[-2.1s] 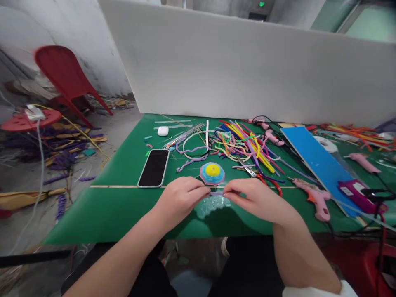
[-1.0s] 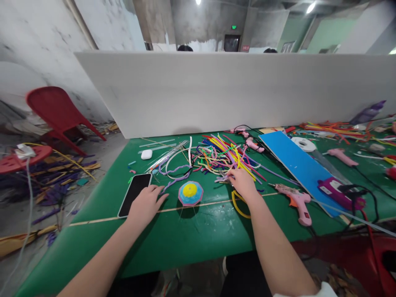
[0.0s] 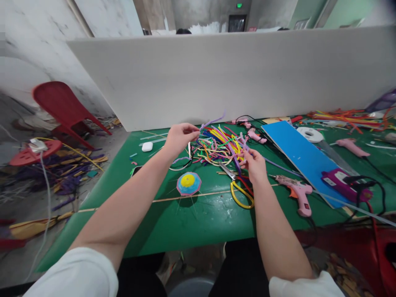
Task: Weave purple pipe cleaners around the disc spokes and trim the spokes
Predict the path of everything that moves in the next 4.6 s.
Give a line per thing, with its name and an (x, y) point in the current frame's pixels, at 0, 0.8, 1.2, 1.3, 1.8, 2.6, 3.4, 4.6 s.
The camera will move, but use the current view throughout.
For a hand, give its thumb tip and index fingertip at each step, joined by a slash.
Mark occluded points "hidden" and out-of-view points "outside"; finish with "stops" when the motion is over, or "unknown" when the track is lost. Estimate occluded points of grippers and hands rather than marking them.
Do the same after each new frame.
light purple pipe cleaner: (243, 146) (234, 154) (233, 153) (233, 153) (234, 160) stops
wavy light purple pipe cleaner: (180, 159) (180, 168) (177, 152) (172, 147) (190, 175) (192, 180) (188, 176) (193, 189)
left hand: (200, 134)/(199, 132) (181, 164)/(183, 162) (167, 156)/(170, 154) (161, 154)/(164, 151) (170, 183)/(174, 179) (170, 181)/(177, 170) (171, 183)/(178, 174) (177, 196)/(179, 195)
right hand: (244, 151)/(244, 150) (236, 158)/(233, 156) (236, 157)/(234, 156) (237, 155)/(235, 153) (190, 178)/(185, 176) (181, 189)/(181, 188) (189, 182)/(191, 184) (187, 201)/(177, 203)

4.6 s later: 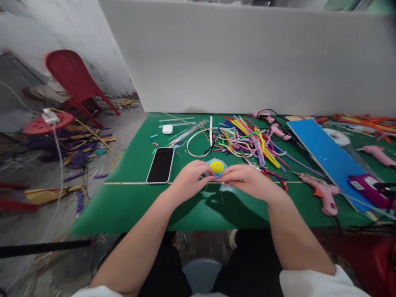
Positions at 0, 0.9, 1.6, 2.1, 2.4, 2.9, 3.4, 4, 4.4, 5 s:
woven yellow, blue and pink disc with spokes: (217, 167) (217, 167) (217, 167) (217, 167) (217, 167) (217, 167) (217, 167) (217, 167) (217, 167) (217, 181)
wavy light purple pipe cleaner: (215, 176) (216, 190) (212, 167) (212, 168) (208, 164) (209, 168) (210, 166) (208, 161) (206, 158) (191, 158)
left hand: (214, 178)/(214, 178) (212, 194)/(211, 190) (208, 171)/(204, 168) (205, 168)/(208, 164) (205, 168)/(207, 164) (203, 173)/(209, 165) (204, 174)/(211, 166) (203, 169)/(212, 164) (199, 165)/(207, 160) (220, 198)/(226, 172)
right hand: (226, 184)/(216, 184) (223, 206)/(220, 203) (215, 167)/(210, 164) (217, 173)/(215, 170) (212, 166)/(210, 165) (210, 170)/(212, 166) (210, 166)/(212, 163) (213, 163)/(211, 162) (222, 163)/(219, 163) (270, 185)/(272, 180)

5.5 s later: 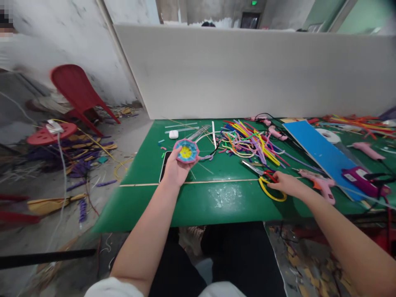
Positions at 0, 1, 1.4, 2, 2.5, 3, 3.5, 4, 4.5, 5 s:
woven yellow, blue and pink disc with spokes: (186, 152) (181, 150) (189, 152) (193, 155) (201, 156) (202, 157) (202, 157) (198, 158) (196, 159) (195, 161)
scissors with red and yellow handles: (265, 178) (227, 156) (223, 159) (222, 161) (225, 160) (224, 161) (224, 161) (223, 162) stops
left hand: (184, 147)/(188, 144) (183, 148)/(179, 141) (191, 151)/(187, 144) (195, 154)/(194, 146) (206, 157)/(202, 150) (208, 158)/(204, 151) (209, 158)/(205, 151) (203, 159)/(200, 152) (197, 159)/(197, 154) (196, 160)/(196, 157)
right hand: (267, 183)/(273, 181) (222, 160)/(227, 158) (218, 165)/(224, 161) (215, 166)/(221, 164) (217, 165)/(225, 161) (217, 167)/(226, 163) (218, 166)/(227, 164) (217, 167)/(226, 166) (217, 170)/(223, 165) (215, 172)/(222, 163)

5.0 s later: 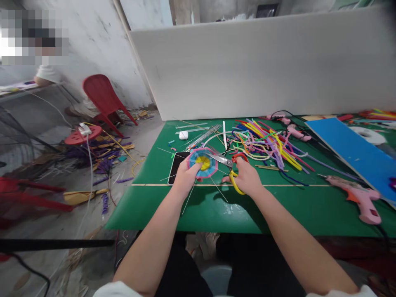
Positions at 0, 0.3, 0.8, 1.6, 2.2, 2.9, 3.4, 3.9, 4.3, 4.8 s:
woven yellow, blue and pink disc with spokes: (203, 163) (203, 164) (207, 163) (206, 164) (204, 164) (205, 164) (204, 164) (205, 164) (205, 186) (206, 187)
scissors with red and yellow handles: (231, 166) (231, 166) (231, 172) (228, 172) (228, 171) (228, 171) (228, 172) (234, 184) (239, 194) (239, 194)
left hand: (204, 162)/(205, 159) (205, 163)/(204, 159) (207, 164)/(203, 149) (203, 167)/(202, 148) (202, 167)/(201, 149) (201, 167)/(201, 149) (202, 168)/(201, 149) (202, 168)/(202, 150) (203, 190)/(202, 174) (204, 191)/(205, 178)
right hand: (225, 175)/(233, 166) (225, 175)/(234, 165) (226, 178)/(226, 174) (225, 177)/(222, 177) stops

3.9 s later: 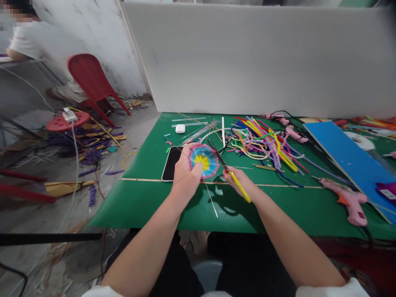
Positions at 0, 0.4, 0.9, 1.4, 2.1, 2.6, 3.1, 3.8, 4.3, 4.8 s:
woven yellow, blue and pink disc with spokes: (204, 162) (202, 184) (203, 186) (200, 191) (206, 196) stops
scissors with red and yellow handles: (232, 183) (236, 194) (237, 194) (243, 192) (238, 195) stops
left hand: (200, 166)/(201, 146) (200, 188)/(200, 171) (201, 189)/(202, 176) (198, 194)/(200, 178) (201, 198)/(203, 175) stops

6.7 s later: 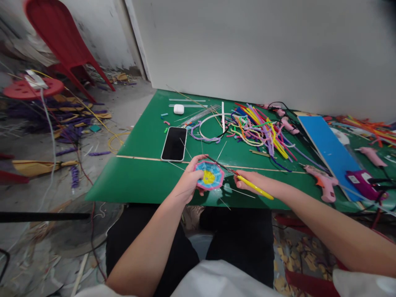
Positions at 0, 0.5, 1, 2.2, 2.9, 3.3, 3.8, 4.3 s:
right hand: (233, 183)/(238, 185) (233, 183)/(239, 185) (233, 183)/(239, 185) (232, 184)/(238, 185) (233, 184)/(239, 185) (231, 185)/(239, 185) (234, 187)/(246, 189) (236, 189)/(248, 190)

